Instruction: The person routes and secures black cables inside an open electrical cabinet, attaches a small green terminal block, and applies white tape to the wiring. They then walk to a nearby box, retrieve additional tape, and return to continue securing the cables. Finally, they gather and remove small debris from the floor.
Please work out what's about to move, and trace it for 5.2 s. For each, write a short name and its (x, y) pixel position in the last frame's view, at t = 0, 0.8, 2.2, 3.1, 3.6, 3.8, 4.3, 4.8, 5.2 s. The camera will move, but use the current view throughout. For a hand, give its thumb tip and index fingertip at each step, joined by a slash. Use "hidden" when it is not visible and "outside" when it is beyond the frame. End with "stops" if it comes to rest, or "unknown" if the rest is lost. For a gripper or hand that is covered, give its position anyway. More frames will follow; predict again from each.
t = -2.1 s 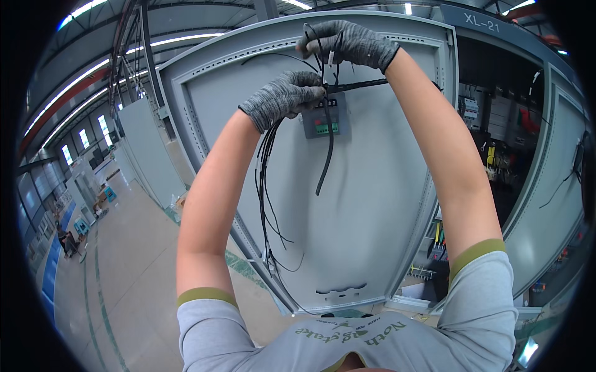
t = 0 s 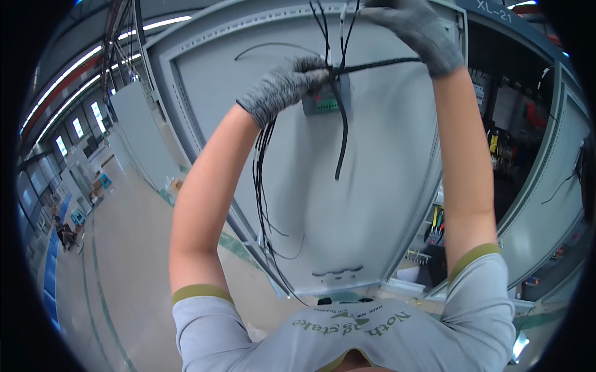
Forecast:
black spiral cable wrap: (345, 132) (356, 151) (339, 142) (336, 143) (332, 145) (331, 146) (334, 146) (334, 147) (337, 142)
left hand: (331, 73)/(333, 73) (337, 78)/(337, 75) (294, 114)/(291, 105) (315, 73)/(332, 68) (261, 104)/(265, 95) (293, 171)/(285, 153) (279, 171)/(279, 162) (274, 165)/(282, 157) (291, 83)/(298, 71)
right hand: (345, 13)/outside (346, 88)/(342, 90) (342, 78)/(333, 79) (339, 80)/(333, 79) (340, 74)/(327, 73) (340, 73)/(328, 71) (343, 74)/(332, 72) (342, 73)/(332, 72) (338, 75)/(336, 78)

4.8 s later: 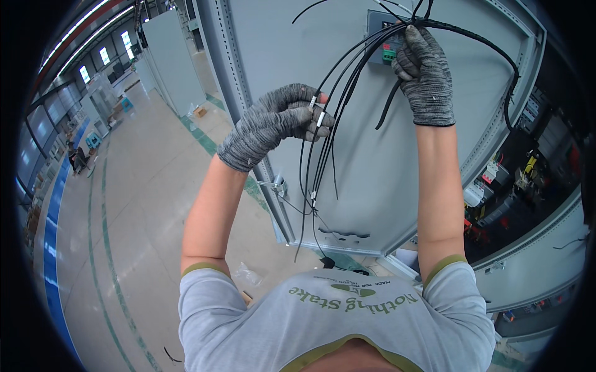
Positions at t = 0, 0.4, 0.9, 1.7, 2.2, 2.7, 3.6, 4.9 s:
black cable bundle: (402, 26) (405, 24) (403, 21) (398, 11) outside outside (400, 1) (391, 10)
black spiral cable wrap: (388, 102) (389, 99) (387, 97) hidden hidden (284, 12) (350, 50) (344, 49)
left hand: (315, 105)/(323, 100) (354, 22)/(364, 10) (375, 9)/(370, 1) outside/(392, 8) outside outside outside (373, 13)/(376, 7)
right hand: (410, 30)/(398, 25) (406, 30)/(402, 32) (406, 25)/(398, 26) (397, 19)/(390, 18) outside outside/(391, 3) (388, 8)/(387, 14) (432, 24)/(427, 13)

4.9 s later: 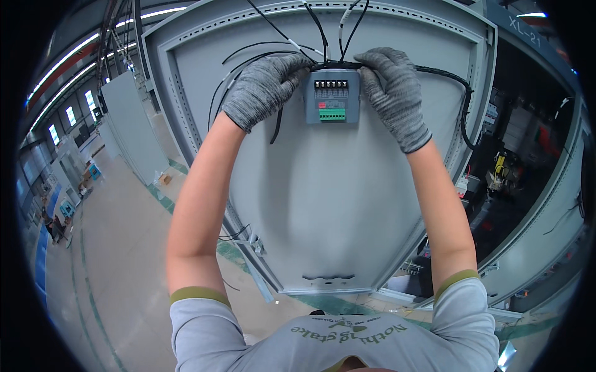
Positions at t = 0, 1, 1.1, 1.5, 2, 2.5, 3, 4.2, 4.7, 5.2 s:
black cable bundle: (321, 65) (324, 64) (326, 66) (322, 67) (329, 65) (322, 64) (321, 63) (326, 59) (331, 60) (331, 58)
black spiral cable wrap: (278, 123) (285, 121) (286, 122) (279, 113) (282, 108) (277, 108) (291, 107) (289, 104) (274, 97) (302, 110)
left hand: (302, 74)/(305, 64) (311, 68)/(316, 61) (311, 70)/(316, 62) (306, 70)/(313, 61) (310, 70)/(316, 61) (302, 68)/(306, 61) (307, 68)/(309, 59) (315, 63)/(320, 54) (320, 62)/(321, 54) (320, 61)/(322, 56)
right hand: (368, 69)/(361, 58) (330, 30)/(342, 23) (326, 33)/(342, 26) (337, 14)/outside (361, 65)/(363, 62) (353, 66)/(352, 63) (346, 67)/(350, 60) (330, 65)/(341, 56) (350, 62)/(352, 57) (341, 57)/(349, 50)

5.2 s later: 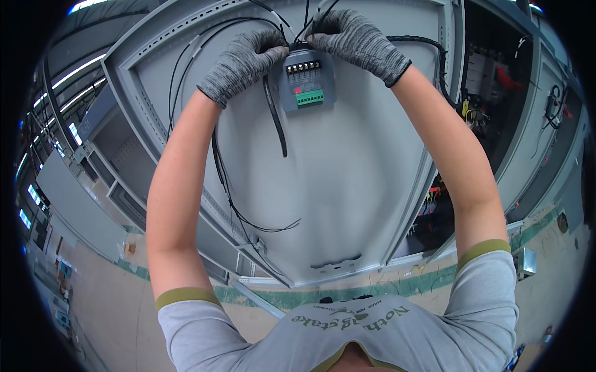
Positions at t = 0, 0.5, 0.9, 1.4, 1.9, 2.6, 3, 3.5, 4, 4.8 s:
black cable bundle: (296, 46) (297, 47) (300, 46) (294, 46) (292, 44) (298, 42) (296, 46) (299, 48) (302, 56) (312, 74)
black spiral cable wrap: (276, 116) (284, 118) (287, 116) (289, 113) (282, 115) (268, 104) (245, 102) (256, 110) (271, 116) hidden
left hand: (285, 51)/(282, 45) (287, 52)/(283, 43) (290, 51)/(288, 45) (284, 51)/(282, 45) (288, 49)/(285, 42) (290, 44)/(285, 38) (288, 51)/(285, 47) (286, 52)/(280, 48) (286, 62)/(280, 60) (303, 94)/(299, 82)
right hand: (310, 41)/(313, 32) (316, 36)/(318, 32) (322, 39)/(323, 32) (303, 51)/(307, 39) (293, 49)/(298, 37) (307, 34)/(310, 30) (301, 37)/(303, 35) (348, 66)/(341, 58) (315, 64)/(306, 64) (307, 85)/(300, 80)

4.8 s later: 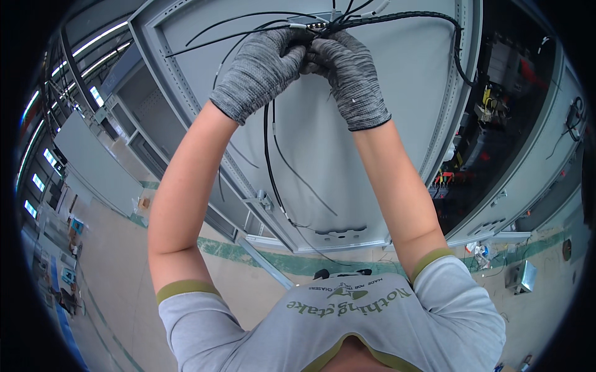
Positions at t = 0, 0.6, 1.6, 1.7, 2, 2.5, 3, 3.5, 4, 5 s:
black cable bundle: (319, 33) (327, 38) (310, 62) (314, 63) (311, 65) (303, 66) (328, 70) (322, 81) (318, 79) (312, 95)
black spiral cable wrap: hidden hidden (314, 121) (315, 121) (310, 125) (307, 126) (304, 128) (328, 138) (281, 169) hidden
left hand: (308, 49)/(307, 40) (306, 55)/(302, 43) (290, 80)/(291, 76) (294, 83)/(293, 75) (286, 89)/(288, 79) (290, 91)/(285, 90) (302, 90)/(299, 82) (304, 105)/(303, 98) (298, 96)/(301, 90) (299, 104)/(310, 97)
right hand: (313, 43)/(308, 39) (316, 46)/(311, 48) (309, 77)/(307, 71) (311, 77)/(309, 71) (307, 80)/(307, 72) (302, 78)/(301, 80) (321, 75)/(320, 79) (321, 89)/(316, 86) (319, 85)/(313, 83) (315, 97)/(309, 92)

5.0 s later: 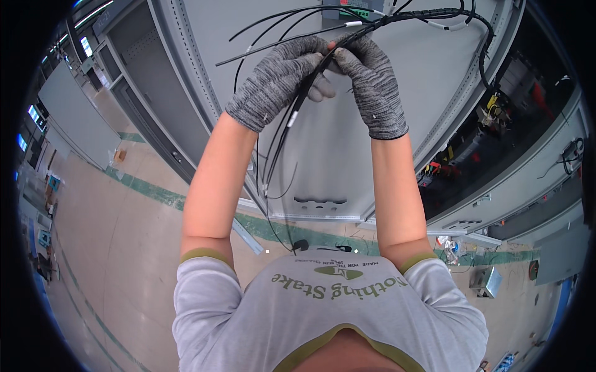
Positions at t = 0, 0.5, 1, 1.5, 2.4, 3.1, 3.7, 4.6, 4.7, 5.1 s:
black cable bundle: (335, 48) (337, 47) (321, 68) (319, 70) (328, 66) (322, 74) (324, 72) (309, 81) (306, 83) (300, 93)
black spiral cable wrap: hidden hidden (316, 110) (305, 68) hidden (323, 123) hidden hidden hidden hidden
left hand: (321, 54)/(331, 50) (326, 79)/(314, 68) (306, 76)/(308, 78) (310, 88)/(304, 80) (299, 86)/(302, 74) (303, 83)/(306, 80) (304, 89)/(297, 78) (287, 100)/(280, 90) (296, 110)/(287, 103) (284, 103)/(295, 96)
right hand: (338, 51)/(331, 46) (330, 51)/(325, 53) (329, 65)/(323, 62) (326, 65)/(319, 65) (325, 63)/(320, 66) (321, 83)/(320, 76) (315, 79)/(311, 80) (303, 86)/(300, 87) (301, 88)/(298, 89) (303, 97)/(299, 93)

